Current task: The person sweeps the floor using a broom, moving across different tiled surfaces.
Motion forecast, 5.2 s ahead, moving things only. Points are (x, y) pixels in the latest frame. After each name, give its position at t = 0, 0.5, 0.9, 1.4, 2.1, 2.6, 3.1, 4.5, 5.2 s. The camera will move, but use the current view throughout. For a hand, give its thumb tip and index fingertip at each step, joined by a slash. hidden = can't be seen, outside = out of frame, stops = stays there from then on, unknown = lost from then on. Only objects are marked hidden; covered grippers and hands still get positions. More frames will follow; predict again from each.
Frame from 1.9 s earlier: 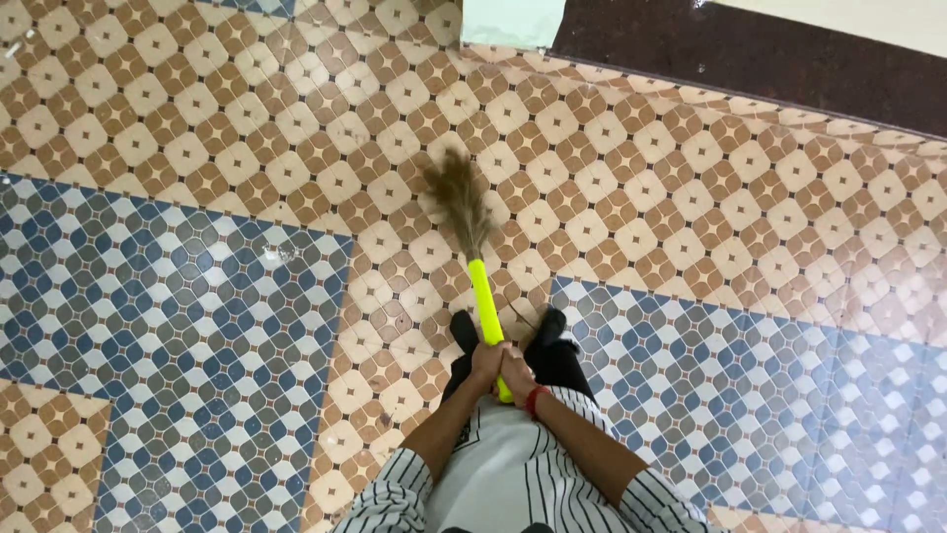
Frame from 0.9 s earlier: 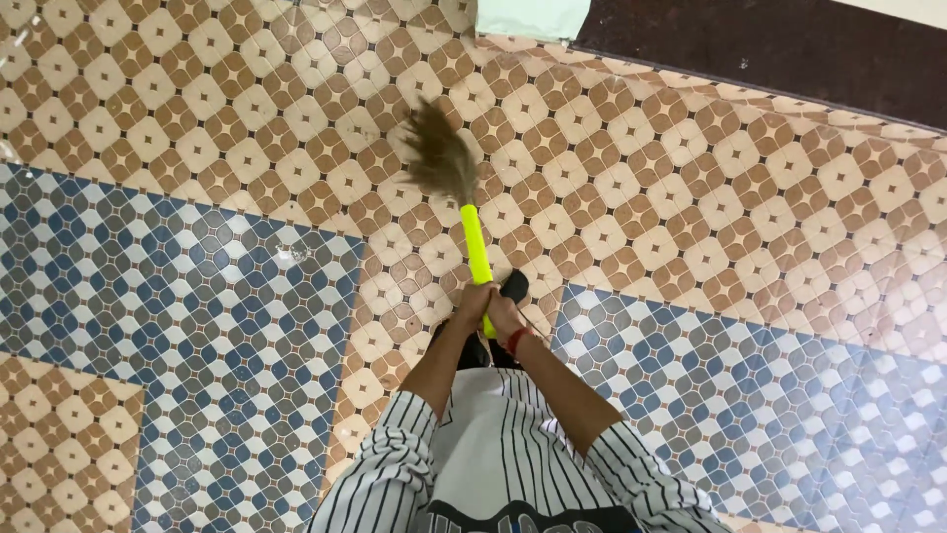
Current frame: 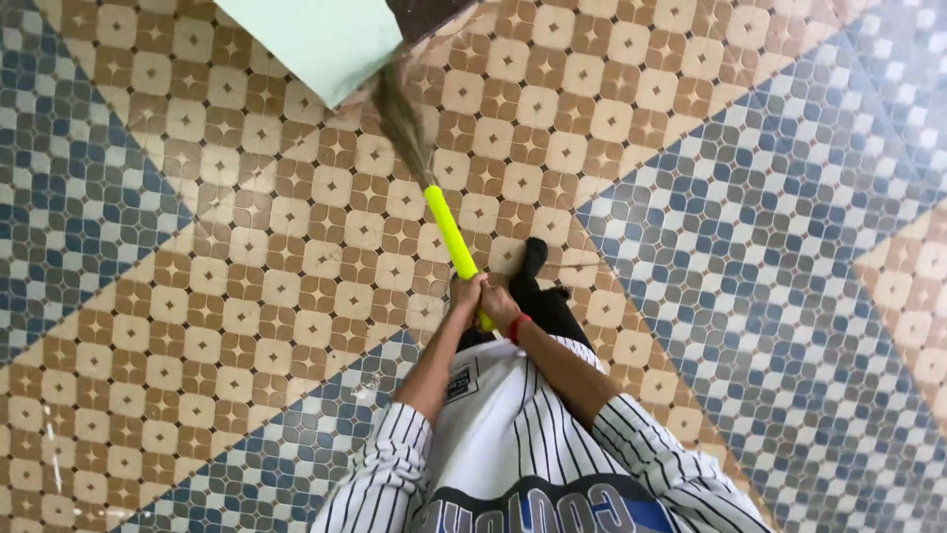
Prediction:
grass broom with neon yellow handle: (435, 197) (487, 197) (529, 217) (565, 267) (605, 283) (606, 299) (564, 328) (533, 406) (494, 438)
left hand: (487, 270)/(483, 275) (508, 284)/(506, 293) (535, 298)/(533, 305) (559, 339)/(557, 339) (591, 358)/(581, 361) (576, 375)/(567, 378) (549, 393)/(541, 395) (507, 499)/(496, 500) (490, 527)/(480, 525)
right hand: (478, 271)/(469, 292) (504, 288)/(486, 306) (533, 298)/(511, 313) (550, 337)/(533, 347) (573, 358)/(552, 364) (570, 373)/(546, 378) (544, 387)/(518, 392) (501, 506)/(477, 505) (485, 531)/outside

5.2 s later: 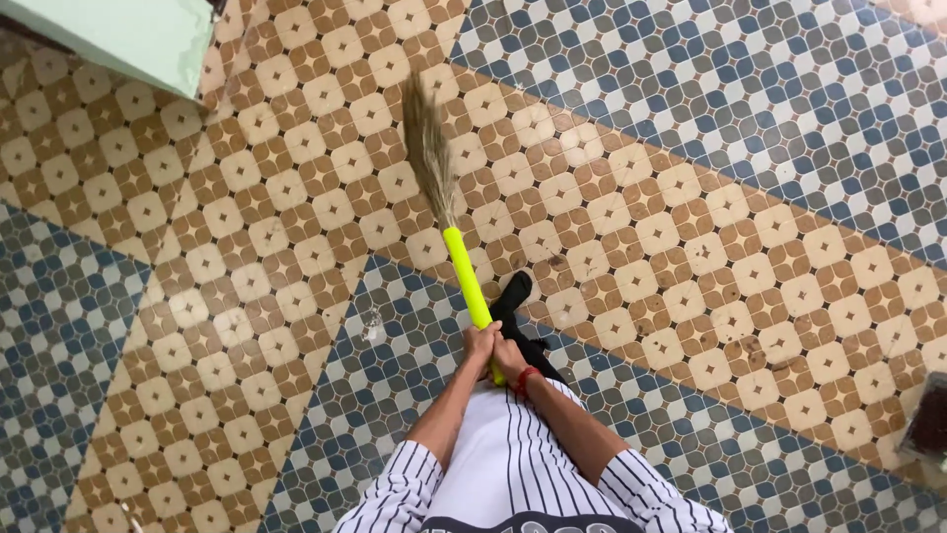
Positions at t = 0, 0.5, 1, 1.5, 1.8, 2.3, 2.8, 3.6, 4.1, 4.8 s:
grass broom with neon yellow handle: (453, 237) (475, 277) (534, 309) (594, 347) (602, 336) (627, 323) (662, 307) (666, 320) (691, 344) (713, 396)
left hand: (500, 321)/(495, 330) (521, 368)/(520, 376) (573, 393)/(571, 399) (633, 417)/(629, 422) (643, 427)/(637, 430) (664, 415)/(659, 427) (690, 399)/(682, 411) (719, 393)/(709, 398) (753, 424)/(750, 426) (779, 465)/(779, 472)
right hand: (497, 326)/(483, 350) (516, 374)/(503, 396) (567, 400)/(551, 425) (626, 416)/(609, 439) (641, 433)/(621, 447) (662, 420)/(644, 438) (686, 408)/(665, 423) (720, 401)/(703, 419) (744, 431)/(731, 448) (779, 474)/(764, 495)

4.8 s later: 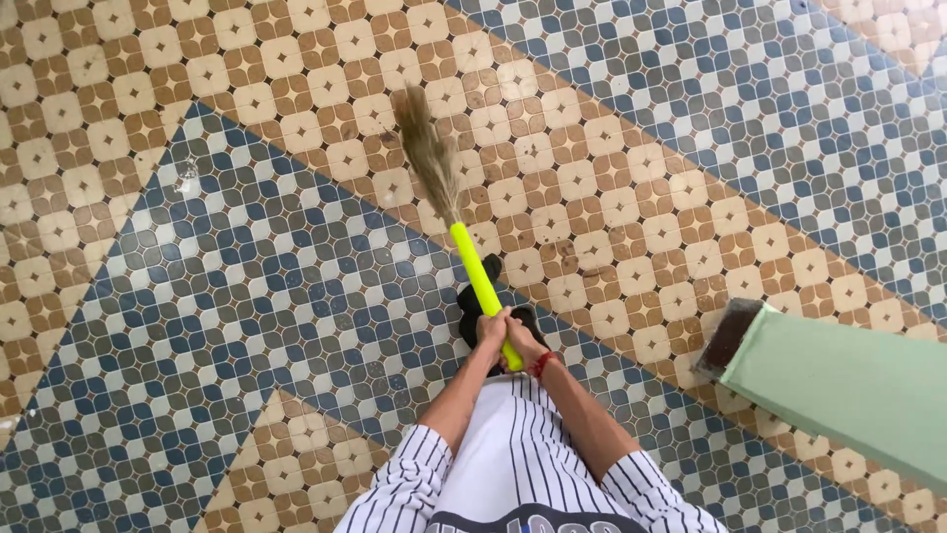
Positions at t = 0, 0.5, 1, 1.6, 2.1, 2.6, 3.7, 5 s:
grass broom with neon yellow handle: (459, 232) (496, 258) (571, 263) (607, 288) (633, 298) (573, 324) (486, 319) (529, 272)
left hand: (509, 304)/(512, 315) (540, 339)/(538, 349) (601, 355)/(597, 369) (641, 366)/(637, 380) (650, 372)/(643, 381) (554, 381)/(538, 380) (423, 363)/(411, 364) (472, 297)/(460, 295)
right hand: (509, 314)/(496, 337) (534, 346)/(519, 373) (598, 364)/(579, 386) (637, 376)/(620, 398) (644, 379)/(624, 395) (543, 373)/(520, 376) (418, 355)/(392, 349) (469, 291)/(454, 277)

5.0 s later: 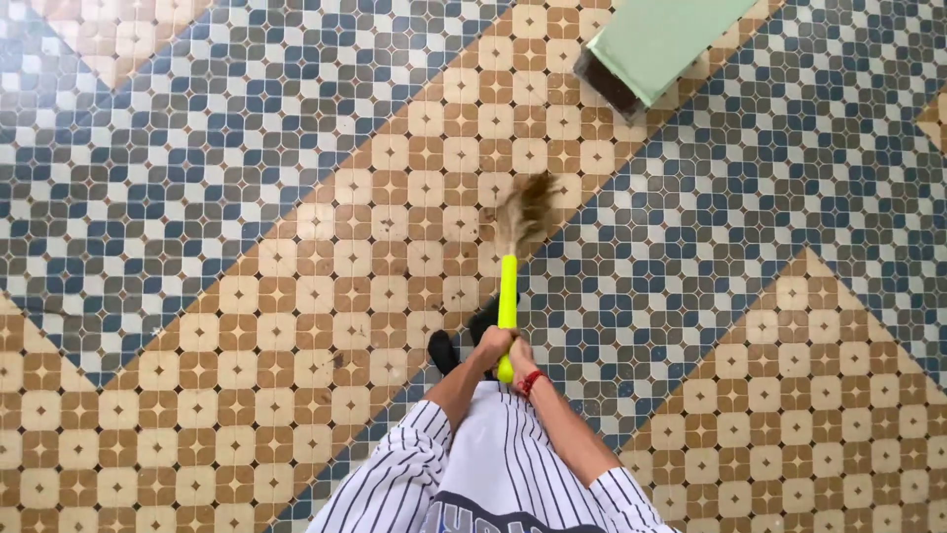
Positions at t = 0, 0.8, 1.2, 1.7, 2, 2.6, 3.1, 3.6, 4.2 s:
grass broom with neon yellow handle: (509, 266) (519, 208) (522, 195) (556, 158) (585, 139) (561, 72) (538, 60) (498, 88) (471, 121)
left hand: (520, 327)/(514, 337) (540, 288)/(523, 300) (544, 264)/(534, 277) (566, 221)/(556, 235) (588, 216)/(577, 229) (592, 144)/(586, 158) (603, 119)/(605, 130) (557, 138)/(560, 153) (537, 167)/(533, 183)
right hand: (513, 329)/(496, 339) (536, 292)/(512, 305) (543, 264)/(521, 280) (565, 221)/(544, 239) (580, 209)/(553, 227) (586, 145)/(571, 168) (615, 123)/(605, 151) (566, 147)/(561, 174) (529, 166)/(529, 199)

